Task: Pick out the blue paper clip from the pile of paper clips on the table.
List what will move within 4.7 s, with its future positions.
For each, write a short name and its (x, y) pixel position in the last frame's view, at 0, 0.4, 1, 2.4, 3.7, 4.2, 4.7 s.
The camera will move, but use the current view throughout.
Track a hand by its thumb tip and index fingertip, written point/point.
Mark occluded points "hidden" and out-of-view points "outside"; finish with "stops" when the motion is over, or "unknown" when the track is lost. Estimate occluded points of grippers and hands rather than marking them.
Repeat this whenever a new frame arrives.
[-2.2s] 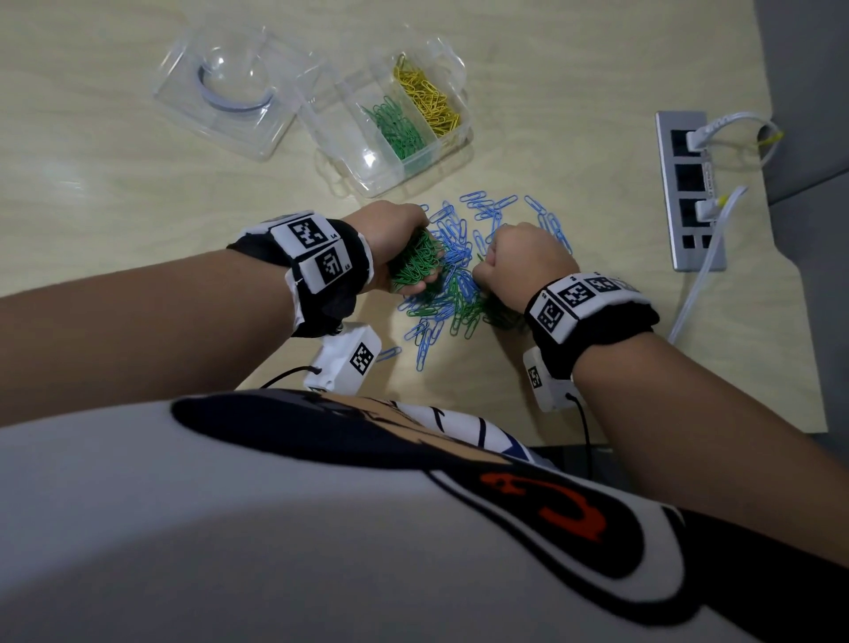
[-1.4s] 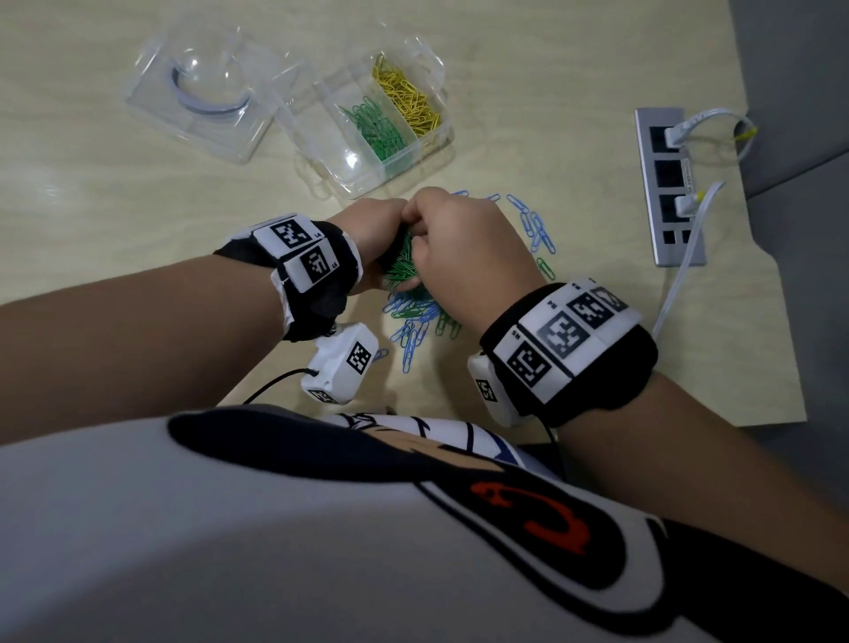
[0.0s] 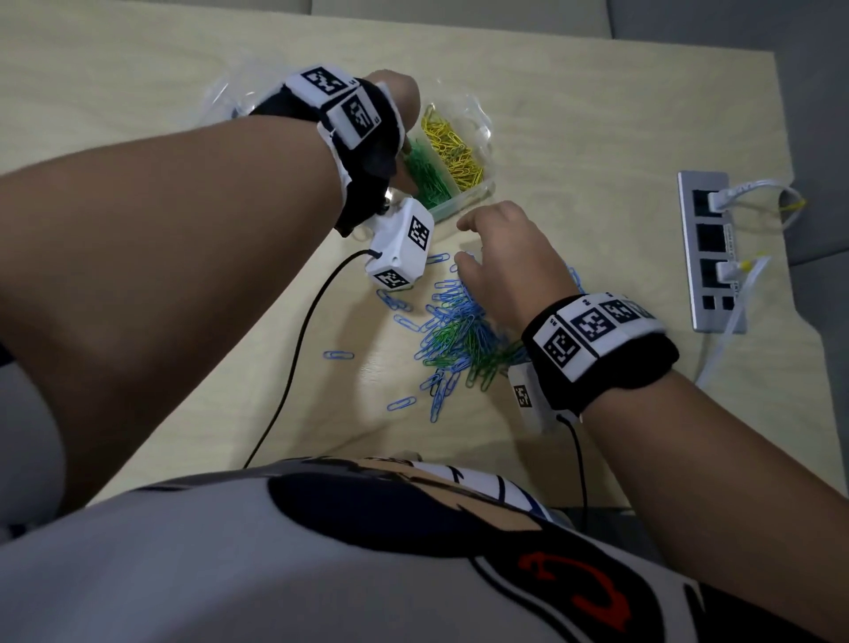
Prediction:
clear plastic storage box: (430, 167) (424, 170) (441, 210) (455, 219) stops
right hand: (464, 251)/(461, 222) (491, 241)/(485, 218) (497, 197)/(494, 192) (605, 276)/(588, 268) (593, 317)/(595, 316) (523, 342)/(537, 343) (510, 358)/(508, 332)

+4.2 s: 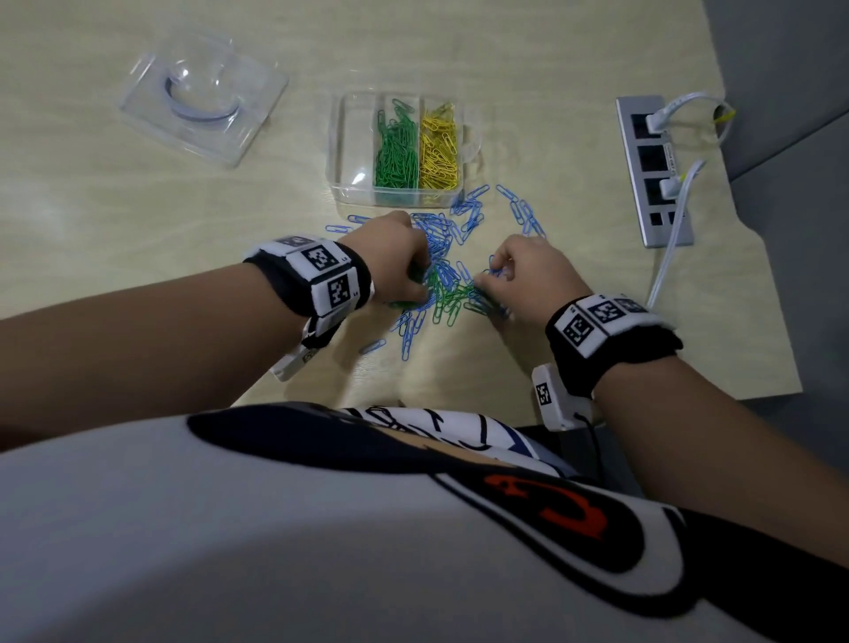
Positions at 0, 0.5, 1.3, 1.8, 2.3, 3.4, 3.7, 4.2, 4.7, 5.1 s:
bunch of green paper clips: hidden hidden (413, 293) (408, 287) (404, 282) (399, 289) (401, 288) (413, 295) (399, 298) (399, 306)
left hand: (423, 289)/(420, 269) (418, 258)/(428, 265) (439, 225)/(447, 274) (429, 239)/(438, 262) (425, 256)/(424, 274) (426, 253)/(423, 282) (427, 249)/(425, 282) (435, 238)/(443, 285) (420, 243)/(426, 292) (424, 249)/(434, 296)
right hand: (482, 274)/(496, 274) (472, 291)/(468, 268) (427, 292)/(422, 276) (407, 285)/(414, 240) (513, 285)/(517, 286) (508, 249)/(503, 241) (509, 240)/(496, 232) (495, 260)/(502, 266) (494, 293)/(510, 302) (421, 296)/(425, 296)

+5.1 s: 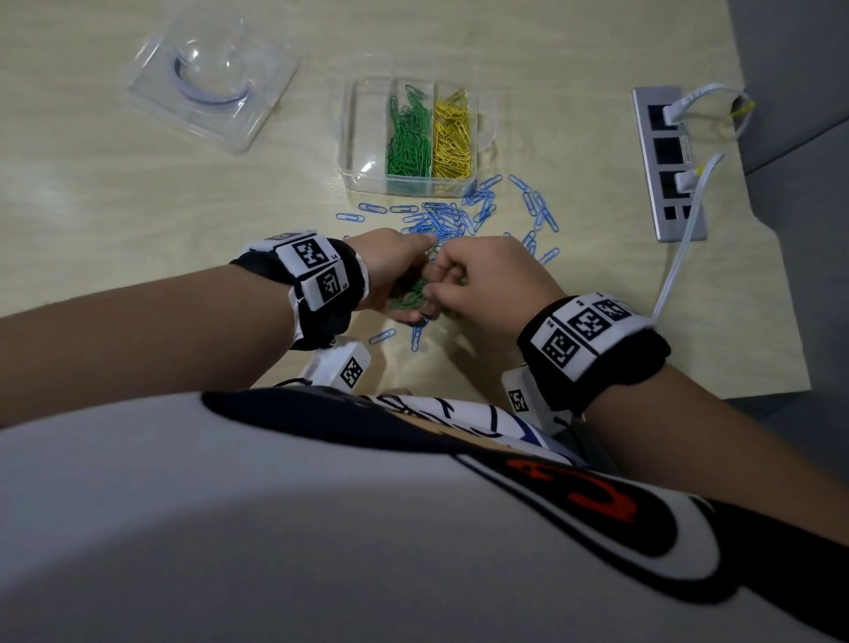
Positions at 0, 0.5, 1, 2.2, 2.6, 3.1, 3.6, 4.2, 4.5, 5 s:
bunch of green paper clips: (410, 296) (397, 289) (399, 288) (396, 278) (400, 281) (403, 283) (396, 276) (403, 279) (394, 278) (396, 270)
green paper clip: hidden hidden hidden hidden (445, 292) (451, 285) (456, 278) hidden hidden hidden
left hand: (437, 239)/(445, 287) (419, 238)/(425, 284) (419, 235)/(427, 282) (415, 223)/(425, 271) (419, 224)/(428, 274) (429, 239)/(439, 272) (415, 222)/(424, 270) (427, 233)/(435, 266) (416, 225)/(425, 271) (412, 215)/(426, 257)
right hand: (434, 286)/(438, 286) (471, 275)/(467, 263) (465, 278)/(466, 264) (480, 277)/(484, 275) (477, 283)/(474, 278) (419, 267)/(421, 254) (458, 287)/(469, 280) (427, 251)/(423, 258) (482, 225)/(494, 235) (414, 241)/(412, 249)

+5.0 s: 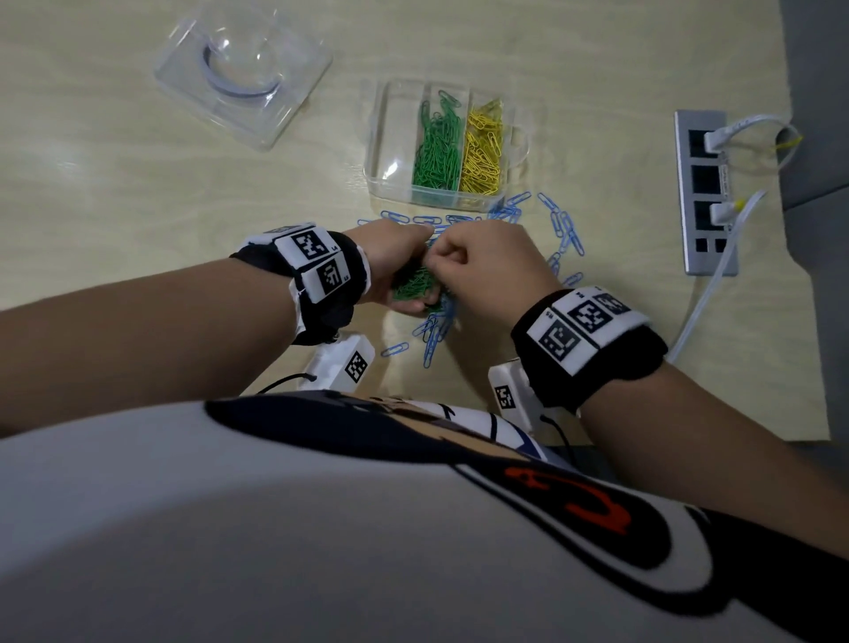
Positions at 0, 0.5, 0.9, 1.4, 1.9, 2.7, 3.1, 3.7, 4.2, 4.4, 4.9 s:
bunch of green paper clips: (414, 284) (403, 280) (414, 280) (410, 282) (406, 274) (405, 281) (399, 277) (395, 276) (394, 274) (398, 274) (402, 275)
left hand: (436, 228)/(446, 273) (420, 225)/(432, 274) (430, 222)/(443, 275) (440, 236)/(446, 260) (433, 230)/(435, 265) (426, 228)/(435, 275) (417, 223)/(429, 270) (415, 224)/(424, 270) (414, 223)/(423, 269) (418, 223)/(426, 268) (422, 224)/(430, 270)
right hand: (436, 258)/(433, 265) (494, 249)/(484, 251) (464, 244)/(458, 246) (427, 267)/(417, 249) (483, 263)/(486, 262) (451, 262)/(456, 264) (454, 268)/(452, 248) (471, 253)/(470, 248) (499, 238)/(494, 238) (507, 233)/(499, 235) (457, 260)/(461, 261)

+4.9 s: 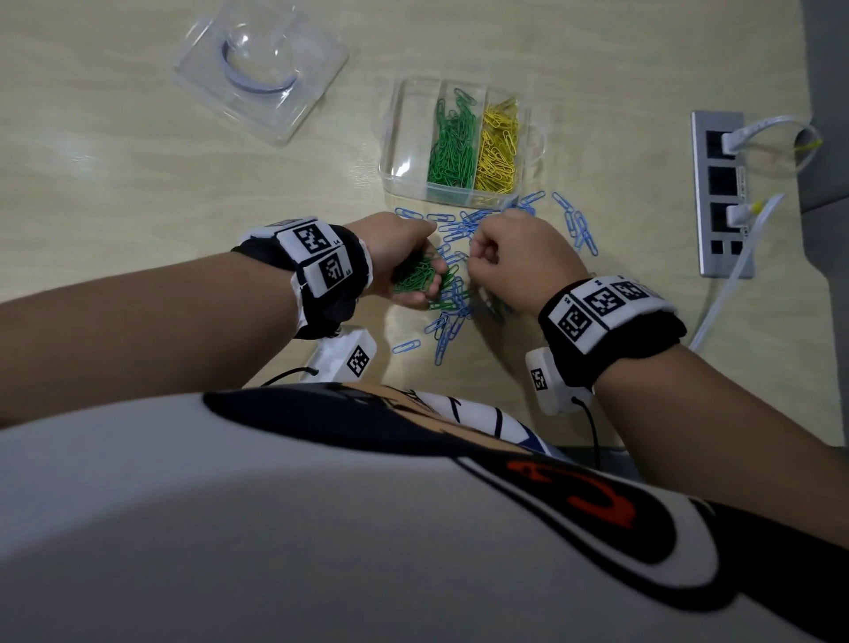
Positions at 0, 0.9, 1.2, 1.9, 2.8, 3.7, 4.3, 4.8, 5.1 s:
bunch of green paper clips: (415, 272) (420, 272) (420, 272) (421, 273) (399, 275) (384, 273) (378, 275) (378, 285) (366, 278)
left hand: (437, 222)/(444, 268) (438, 218)/(449, 265) (437, 218)/(449, 265) (438, 219)/(450, 267) (414, 224)/(428, 269) (401, 224)/(413, 266) (394, 223)/(404, 268) (402, 247)/(414, 266) (379, 227)/(391, 271)
right hand: (470, 258)/(475, 259) (467, 236)/(464, 234) (488, 227)/(488, 231) (493, 251)/(498, 259) (448, 294)/(468, 284) (420, 252)/(421, 253) (450, 272)/(451, 265) (389, 272)/(386, 259) (433, 274)/(430, 273)

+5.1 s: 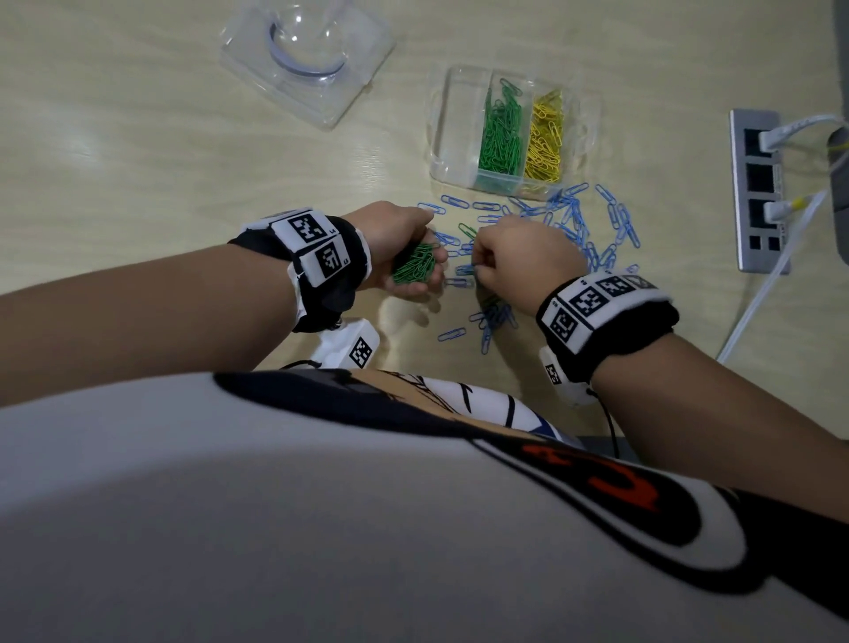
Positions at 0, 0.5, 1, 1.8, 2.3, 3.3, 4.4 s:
bunch of green paper clips: (415, 264) (407, 259) (412, 259) (419, 266) (436, 266) (440, 270) (437, 281)
left hand: (430, 212)/(443, 257) (422, 208)/(435, 252) (429, 209)/(439, 252) (439, 216)/(454, 253) (451, 214)/(462, 259) (457, 218)/(467, 264) (465, 247)/(476, 265)
right hand: (480, 262)/(476, 261) (496, 243)/(493, 240) (446, 248)/(454, 250) (440, 240)/(441, 244) (527, 296)/(516, 285) (509, 283)/(513, 273) (450, 262)/(452, 249)

